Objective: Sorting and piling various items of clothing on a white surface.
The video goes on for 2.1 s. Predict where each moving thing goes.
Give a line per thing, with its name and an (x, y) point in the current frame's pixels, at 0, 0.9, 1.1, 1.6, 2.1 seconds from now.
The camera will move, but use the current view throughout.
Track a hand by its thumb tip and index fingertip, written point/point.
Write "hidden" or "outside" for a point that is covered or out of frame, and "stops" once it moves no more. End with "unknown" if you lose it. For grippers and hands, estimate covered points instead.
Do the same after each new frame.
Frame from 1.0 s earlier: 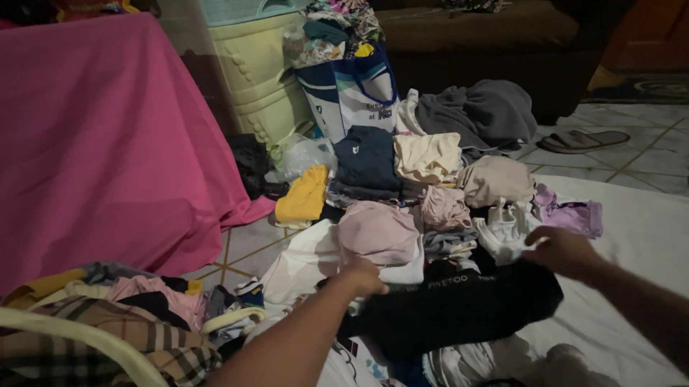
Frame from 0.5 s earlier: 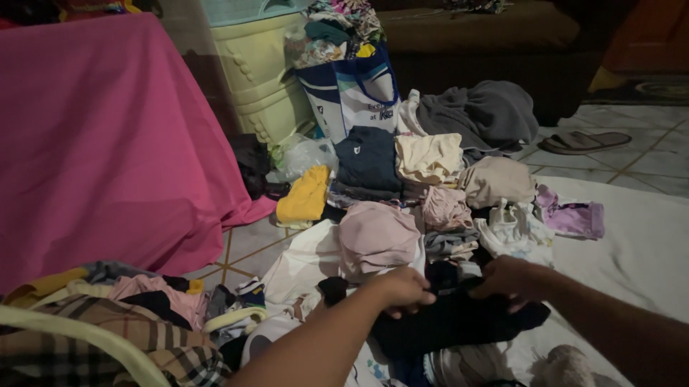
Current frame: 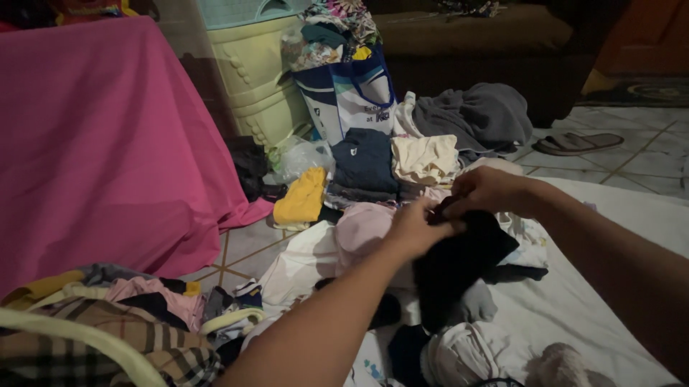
black FINETOO underwear: (458, 258) (426, 269) (452, 250) (430, 243) (416, 242)
left hand: (460, 231)/(443, 216) (418, 205)/(420, 207) (400, 218)/(395, 228) (395, 201)/(428, 228) (414, 222)/(414, 223)
right hand: (450, 216)/(456, 208) (439, 213)/(431, 201) (449, 208)/(455, 199) (429, 203)/(419, 221) (421, 219)/(419, 235)

